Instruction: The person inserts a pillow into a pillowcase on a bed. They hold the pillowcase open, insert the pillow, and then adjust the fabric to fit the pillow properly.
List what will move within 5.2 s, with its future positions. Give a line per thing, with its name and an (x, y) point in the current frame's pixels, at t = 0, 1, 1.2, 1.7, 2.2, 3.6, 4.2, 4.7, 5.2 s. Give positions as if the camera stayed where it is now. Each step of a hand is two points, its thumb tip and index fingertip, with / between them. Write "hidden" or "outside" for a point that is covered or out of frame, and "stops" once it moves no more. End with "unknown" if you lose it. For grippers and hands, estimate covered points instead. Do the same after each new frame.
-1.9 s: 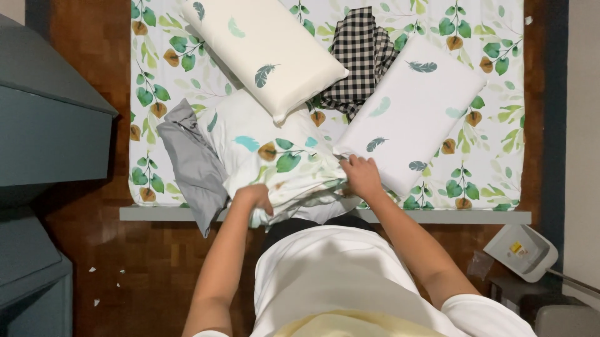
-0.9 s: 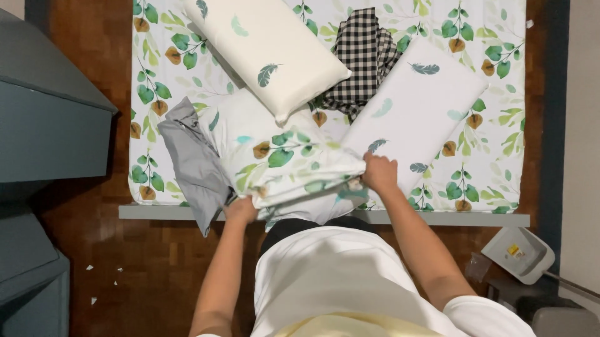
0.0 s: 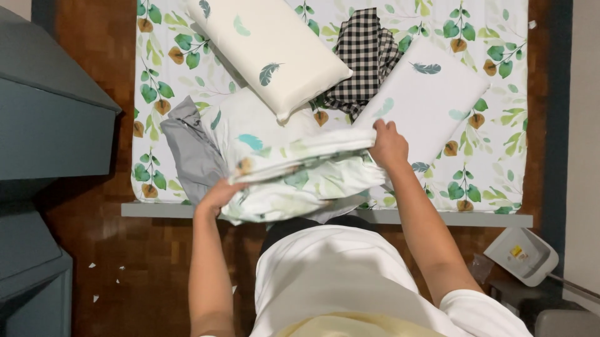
leaf-print pillowcase: (302, 175) (319, 185) (317, 188) (313, 191) (312, 184) (304, 175) (294, 181) (294, 179) (302, 181)
left hand: (248, 185)/(244, 179) (261, 198)/(251, 186) (251, 190)/(249, 190) (251, 197)/(236, 196) (268, 206)/(259, 196) (258, 217)/(250, 199) (314, 193)/(318, 180) (298, 196)/(301, 182) (295, 174)/(301, 184)
right hand: (374, 148)/(376, 128) (385, 146)/(376, 147) (381, 151)/(373, 155) (370, 149)/(368, 153) (361, 180)/(371, 158) (362, 170)/(362, 152) (343, 168)/(337, 159) (327, 148)/(328, 143) (335, 136)/(329, 134)

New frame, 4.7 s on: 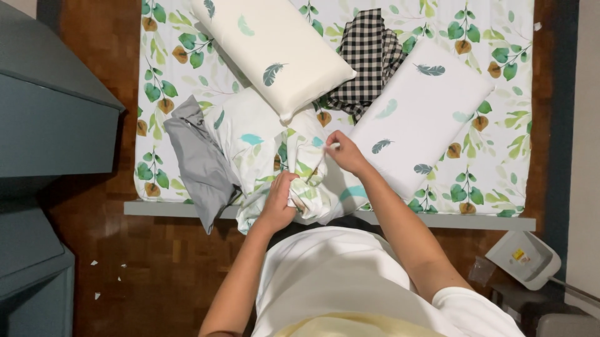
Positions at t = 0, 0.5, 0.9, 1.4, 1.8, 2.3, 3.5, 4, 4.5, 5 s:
leaf-print pillowcase: (292, 180) (301, 182) (305, 181) (304, 177) (302, 169) (297, 171) (276, 177) (256, 178) stops
cream foam pillow with feather print: (266, 44) (266, 44) (266, 44) (266, 44) (266, 44) (266, 44) (269, 24) (327, 78) (359, 149) (355, 138)
left hand: (297, 197)/(300, 182) (294, 174)/(300, 184) (310, 158)/(308, 159) (299, 156)/(304, 155) (295, 146)/(294, 145) (290, 144)/(290, 143) (268, 175)/(261, 178) (236, 156)/(233, 167) (245, 155)/(239, 161) (240, 166)/(236, 171)
right hand: (326, 149)/(327, 144) (334, 136)/(328, 135) (328, 136)/(321, 136) (318, 149)/(328, 130) (337, 112)/(337, 110) (308, 129)/(315, 137) (292, 99)/(294, 102) (393, 103)/(391, 102) (440, 226)/(440, 226) (330, 194)/(337, 155)

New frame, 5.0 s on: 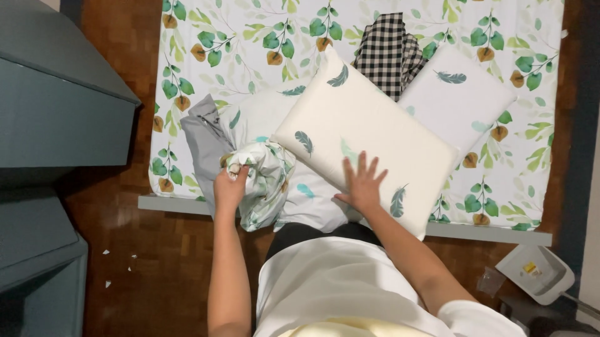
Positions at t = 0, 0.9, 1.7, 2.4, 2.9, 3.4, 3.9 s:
leaf-print pillowcase: (262, 180) (261, 176) (260, 169) (248, 190) (261, 184) (284, 196) (272, 165)
cream foam pillow with feather print: (364, 142) (420, 66) (385, 35) stops
soft white pillow with teal feathers: (302, 176) (302, 176) (295, 146) (296, 153) (301, 148) (332, 145) (358, 164)
left hand: (245, 167)/(241, 172) (241, 170)/(236, 174) (248, 168)/(241, 167) (297, 155)/(281, 157) (306, 165)/(297, 161) (343, 201)/(338, 199) (264, 133)/(250, 135)
right hand: (336, 196)/(345, 158) (407, 84)/(410, 62) (331, 168)/(332, 170) (328, 233)/(329, 235) (323, 157)/(333, 143) (298, 129)/(301, 88) (362, 133)/(362, 114)

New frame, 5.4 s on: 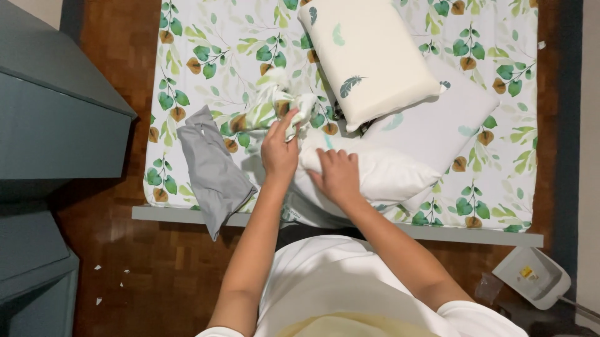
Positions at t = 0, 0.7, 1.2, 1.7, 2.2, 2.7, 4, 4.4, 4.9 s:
leaf-print pillowcase: (272, 112) (270, 131) (238, 127) (234, 132) (268, 95) (289, 113) (315, 136) (338, 139) (350, 145)
soft white pillow with teal feathers: (356, 180) (347, 175) (332, 172) (333, 166) (330, 179) (341, 170) (338, 188) (346, 194) (354, 204)
left hand: (299, 129)/(297, 110) (308, 165)/(288, 144) (214, 128)/(203, 121) (201, 101)/(203, 108) (314, 140)/(311, 121) (256, 154)/(255, 146) (286, 171)/(281, 143) (299, 170)/(306, 155) (335, 205)/(335, 187)
right hand: (312, 174)/(318, 149) (359, 174)/(373, 128) (378, 179)/(380, 158) (380, 176)/(383, 159) (364, 175)/(364, 158) (398, 155)/(405, 144) (377, 164)/(376, 149) (401, 164)/(405, 149) (417, 152)/(421, 139)

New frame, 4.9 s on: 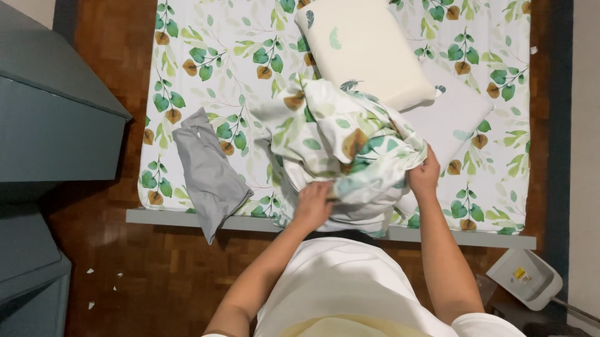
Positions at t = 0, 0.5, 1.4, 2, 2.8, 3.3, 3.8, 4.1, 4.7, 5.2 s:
leaf-print pillowcase: (345, 145) (305, 141) (293, 146) (301, 143) (272, 143) (265, 142) (259, 147) (263, 151) (274, 120) (306, 72)
soft white pillow with teal feathers: (349, 204) (345, 196) (337, 197) (340, 200) (329, 189) (335, 190) (327, 195) (326, 192) (319, 190) (361, 168)
left hand: (330, 205)/(330, 187) (364, 189)/(341, 144) (353, 178)/(341, 177) (348, 173)/(325, 142) (307, 148)/(298, 147) (315, 168)/(300, 154) (299, 183)/(295, 174) (312, 187)/(301, 166) (287, 164)/(271, 152) (292, 149)/(277, 143)
right hand: (411, 153)/(415, 140) (361, 168)/(369, 144) (339, 166)/(342, 146) (361, 158)/(359, 149) (334, 171)/(335, 159) (299, 174)/(298, 161) (309, 162)/(281, 143) (301, 152)/(300, 146) (305, 136)/(314, 137) (310, 131)/(309, 117)

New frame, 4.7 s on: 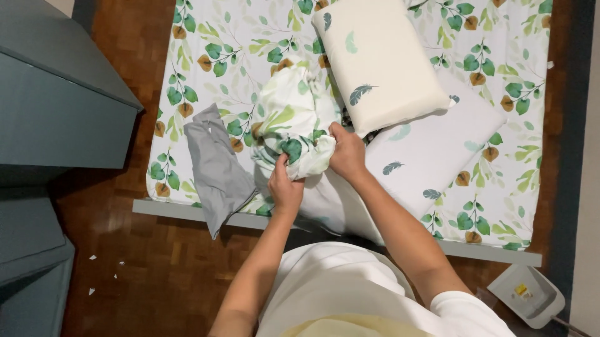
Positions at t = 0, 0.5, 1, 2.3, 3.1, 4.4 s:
leaf-print pillowcase: (292, 124) (330, 78) (333, 115) (313, 125) (295, 133) (284, 137)
soft white pillow with teal feathers: (333, 197) (379, 178) (395, 194) (375, 211) (386, 208) (378, 190)
left hand: (302, 168)/(287, 155) (309, 153)/(293, 146) (309, 167)/(318, 168) (277, 189)/(262, 161) (315, 173)/(319, 165) (324, 148)/(313, 131)
right hand: (323, 142)/(332, 142) (332, 138)/(332, 124) (313, 150)/(316, 144) (364, 178)/(370, 177) (359, 185)/(359, 158) (324, 150)/(334, 149)

